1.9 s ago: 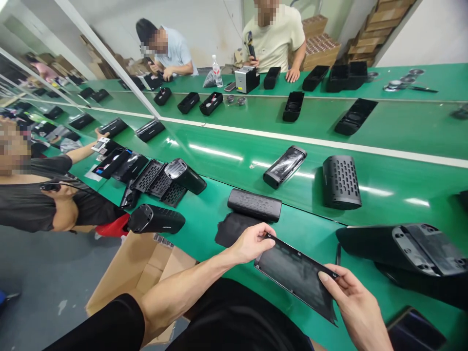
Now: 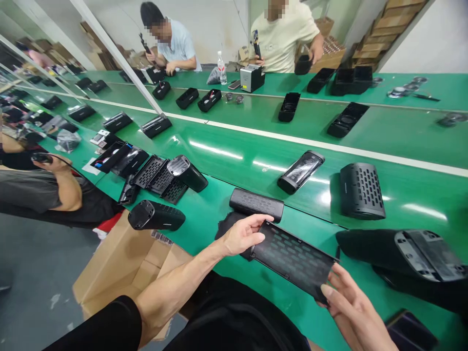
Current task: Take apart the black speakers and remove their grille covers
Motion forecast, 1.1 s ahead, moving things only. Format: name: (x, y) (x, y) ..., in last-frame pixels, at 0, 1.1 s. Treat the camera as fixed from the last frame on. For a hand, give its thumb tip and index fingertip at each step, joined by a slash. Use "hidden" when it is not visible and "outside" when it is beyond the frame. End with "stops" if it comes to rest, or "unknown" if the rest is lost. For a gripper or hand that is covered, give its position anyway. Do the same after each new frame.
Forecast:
right hand: (325, 279)/(329, 260) (322, 270)/(312, 263)

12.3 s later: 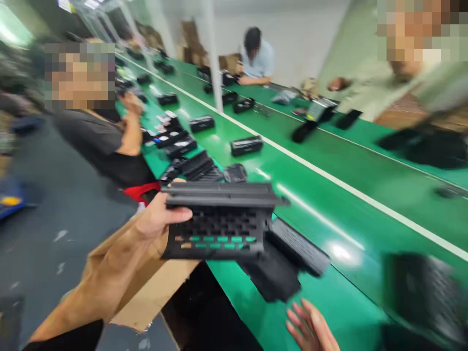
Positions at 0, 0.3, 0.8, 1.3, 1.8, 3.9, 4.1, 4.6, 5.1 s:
stack of black perforated grille covers: (219, 220) outside outside outside outside stops
black mesh fabric sheet: hidden (268, 267) (268, 267) (277, 277) (281, 281) outside outside outside (327, 348)
left hand: (197, 216)/(193, 195) (310, 328)/(306, 304) (336, 330)/(319, 302) (281, 282)/(275, 280) (285, 292)/(278, 292) (318, 322)/(311, 307) (325, 328)/(314, 305) (315, 316)/(304, 298) (296, 304)/(291, 285)

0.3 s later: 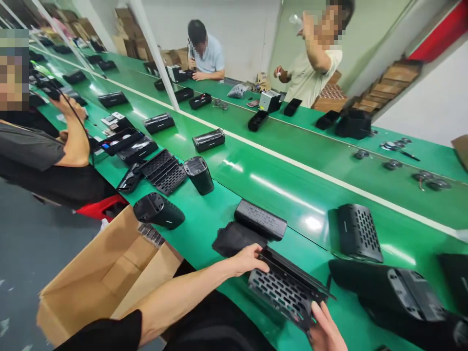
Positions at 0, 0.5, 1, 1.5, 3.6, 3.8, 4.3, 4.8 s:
stack of black perforated grille covers: (288, 287) (303, 287) (308, 285) (316, 283) stops
black perforated grille cover: hidden hidden hidden hidden (297, 295) (298, 295) (290, 291) (274, 282)
black mesh fabric sheet: (238, 240) (238, 240) (246, 248) (248, 249) (294, 292) (295, 293) (288, 289) (275, 280)
left hand: (268, 274)/(266, 258) (289, 269)/(279, 255) (248, 249)/(243, 250) (249, 254)/(244, 257) (272, 267)/(269, 258) (272, 266)/(267, 255) (263, 260)/(259, 252) (247, 256)/(247, 245)
right hand: (312, 297)/(305, 287) (312, 295)/(316, 294) unknown

